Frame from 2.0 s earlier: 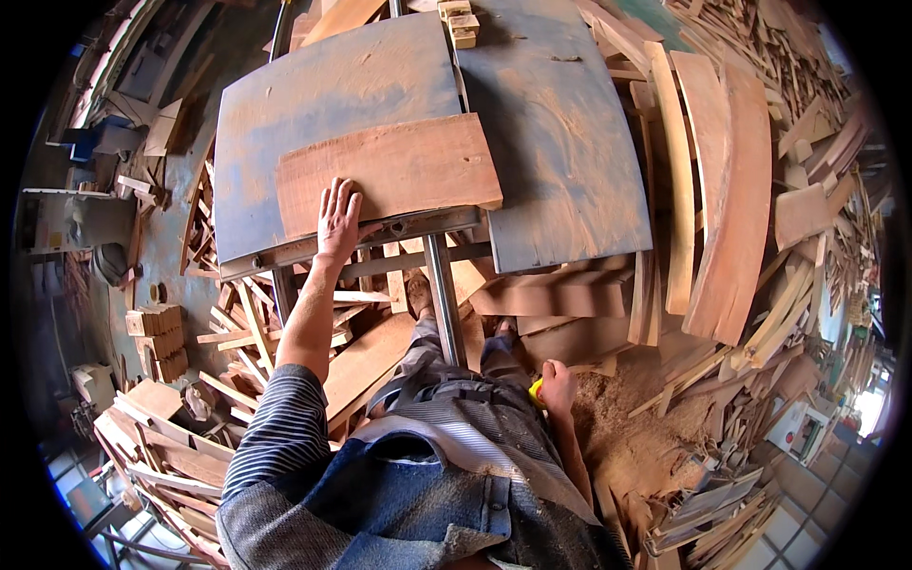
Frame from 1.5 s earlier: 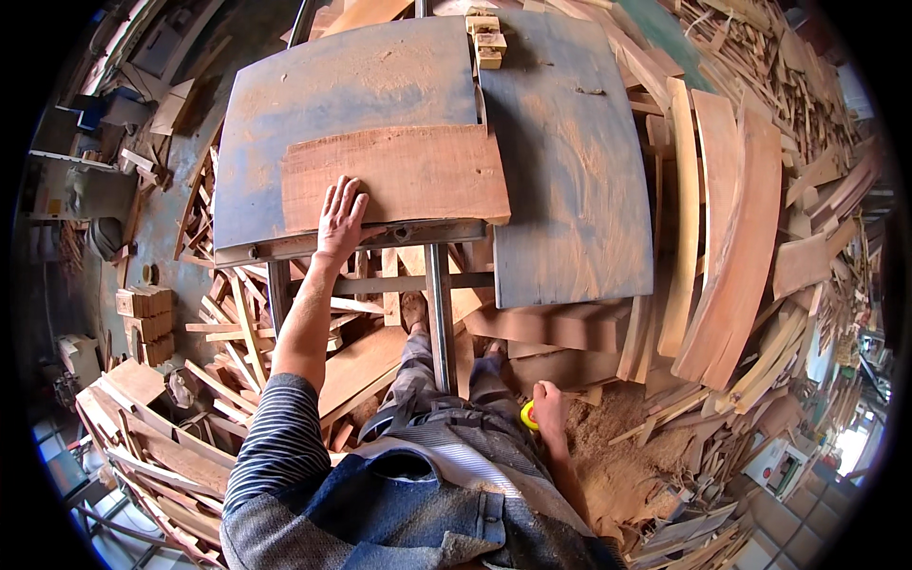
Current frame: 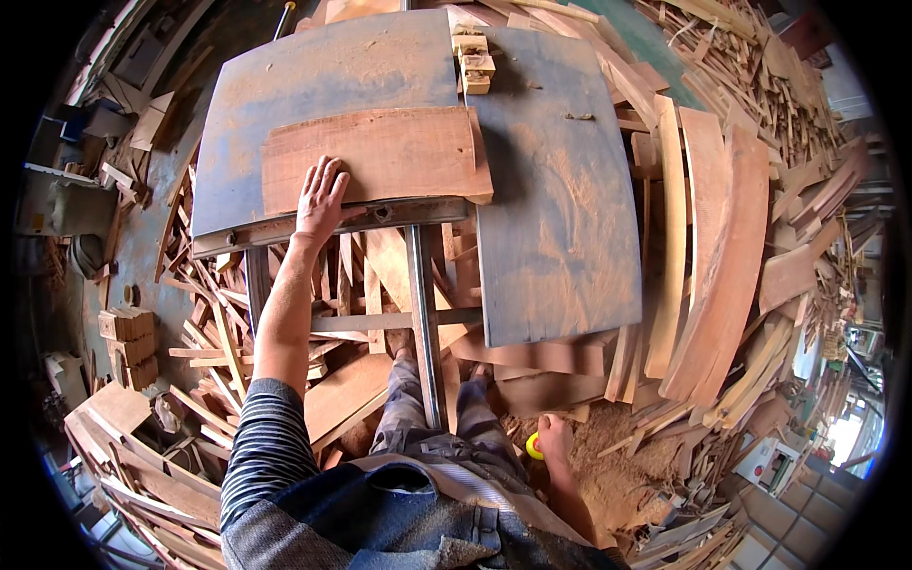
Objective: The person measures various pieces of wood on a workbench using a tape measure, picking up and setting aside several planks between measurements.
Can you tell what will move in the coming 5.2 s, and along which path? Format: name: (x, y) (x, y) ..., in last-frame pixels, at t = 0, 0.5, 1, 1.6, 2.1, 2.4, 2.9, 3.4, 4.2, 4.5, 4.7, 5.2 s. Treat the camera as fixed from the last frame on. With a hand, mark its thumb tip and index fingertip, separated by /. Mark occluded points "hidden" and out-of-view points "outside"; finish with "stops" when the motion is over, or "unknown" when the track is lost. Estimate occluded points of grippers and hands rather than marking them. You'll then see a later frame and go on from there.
reddish-brown wooden plank: (375, 157) (369, 115) (367, 124) (347, 182) (348, 277) (354, 314) (370, 328) (394, 232) (349, 300) (372, 251) (378, 250) (341, 265)
yellow tape measure: (536, 446) (537, 453) (542, 457) (506, 401) (488, 362) (492, 374) (494, 397) (554, 350) (484, 424) (476, 382) (481, 383) (447, 418)
grey metal sliding saw table: (331, 117) (330, 92) (331, 98) (314, 137) (308, 203) (307, 241) stops
left hand: (362, 208)/(345, 172) (363, 161)/(350, 133) (361, 178)/(347, 145) (341, 255)/(322, 219) (345, 347)/(327, 316) (321, 348)/(294, 326) (266, 278)/(263, 296) (244, 159)/(274, 161) (316, 294)/(316, 282) (349, 257)/(340, 246) (361, 287)/(342, 275) (326, 340)/(323, 320)
right hand: (542, 416)/(545, 417) (549, 425)/(550, 428) (550, 431)/(553, 436) (500, 369)/(493, 368) (484, 322)/(484, 318) (468, 343)/(488, 355) (468, 374)/(497, 378) (527, 337)/(551, 308) (461, 393)/(468, 364) (465, 345)/(472, 336) (466, 349)/(475, 338) (414, 388)/(420, 374)

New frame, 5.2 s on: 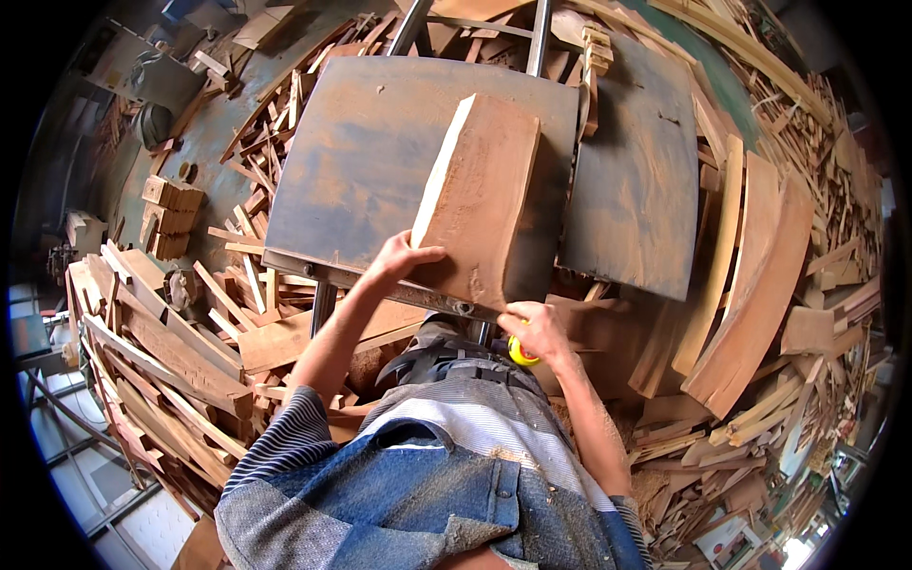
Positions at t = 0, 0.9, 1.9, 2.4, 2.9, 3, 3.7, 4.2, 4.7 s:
reddish-brown wooden plank: (479, 197) (451, 156) (498, 215) (514, 252) (538, 253) (542, 253) (540, 251) (524, 243) (530, 245)
yellow tape measure: (523, 351) (530, 289) (556, 342) (545, 388) (542, 382) (544, 383) (543, 373) (532, 377) (529, 384)
grey metal sliding saw table: (419, 174) (419, 174) (417, 208) (427, 215) (433, 203) stops
left hand: (445, 252)/(437, 239) (398, 65)/(418, 58) (427, 298)/(415, 294) (492, 173)/(481, 149) (532, 169)/(519, 153) (532, 169)/(522, 151) (530, 161)/(521, 149) (512, 159)/(503, 135) (496, 255)/(478, 222)
right hand: (506, 315)/(510, 308) (508, 252)/(533, 242) (545, 308)/(546, 318) (546, 359)/(544, 365) (558, 359)/(550, 361) (558, 359)/(550, 360) (554, 350)/(548, 346) (546, 350)/(543, 356) (531, 357)/(550, 342)

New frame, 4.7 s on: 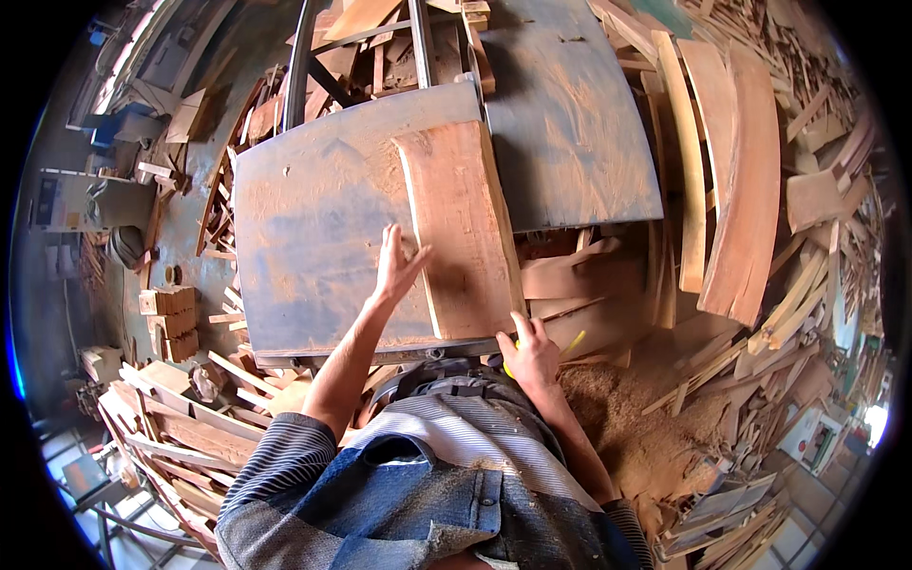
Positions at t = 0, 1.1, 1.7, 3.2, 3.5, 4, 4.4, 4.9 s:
reddish-brown wooden plank: (460, 228) (465, 214) (470, 203) (472, 186) stops
yellow tape measure: (510, 366) (527, 339) (527, 333) (528, 316) hidden hidden hidden hidden
grey metal sliding saw table: (370, 221) (370, 221) (370, 221) (373, 192) stops
left hand: (434, 251)/(407, 227) (447, 215)/(425, 195) (483, 305)/(491, 275) (477, 275)/(488, 252) (479, 278)/(488, 253) (480, 277)/(488, 252) (484, 280)/(489, 253) (489, 275)/(491, 252)
right hand: (502, 339)/(517, 316) (514, 305)/(525, 312) (513, 300)/(532, 309) (487, 326)/(495, 283) (492, 322)/(497, 285) (491, 321)/(498, 282) (489, 323)/(498, 283) (489, 319)/(495, 305)

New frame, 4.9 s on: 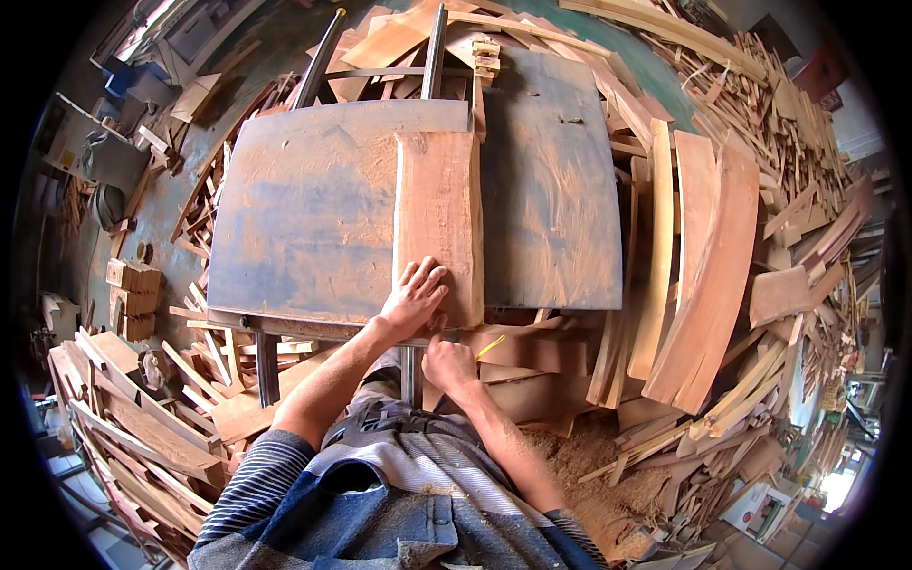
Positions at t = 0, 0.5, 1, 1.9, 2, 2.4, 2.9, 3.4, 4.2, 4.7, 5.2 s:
reddish-brown wooden plank: (439, 225) (439, 219) (440, 202) (441, 175) (443, 172) (442, 165) (442, 153) (441, 140) (443, 125) (444, 117) (448, 111)
yellow tape measure: hidden hidden (426, 355) (418, 324) (418, 320) (416, 309) (415, 293) (410, 274) (410, 251) (412, 239) (416, 224)
grey metal sliding saw table: (345, 214) (345, 213) (346, 196) (349, 170) (350, 166) (350, 158) (353, 146) (353, 137) (355, 122) (358, 116) (361, 111)
left hand: (437, 310)/(442, 288) (438, 297)/(441, 281) (434, 280)/(442, 260) (434, 253)/(444, 231) (434, 248)/(444, 227) (433, 239)/(444, 217) (434, 224)/(444, 204) (434, 209)/(443, 188) (435, 188)/(446, 168) (438, 179)/(449, 157) (445, 169)/(456, 147)
right hand: (430, 353)/(438, 341) (429, 334)/(434, 331) (419, 326)/(438, 295) (406, 293)/(439, 263) (406, 289)/(440, 259) (406, 278)/(434, 254) (407, 264)/(439, 233) (404, 242)/(441, 213) (403, 211)/(441, 192) (405, 200)/(445, 181) (407, 187)/(452, 170)

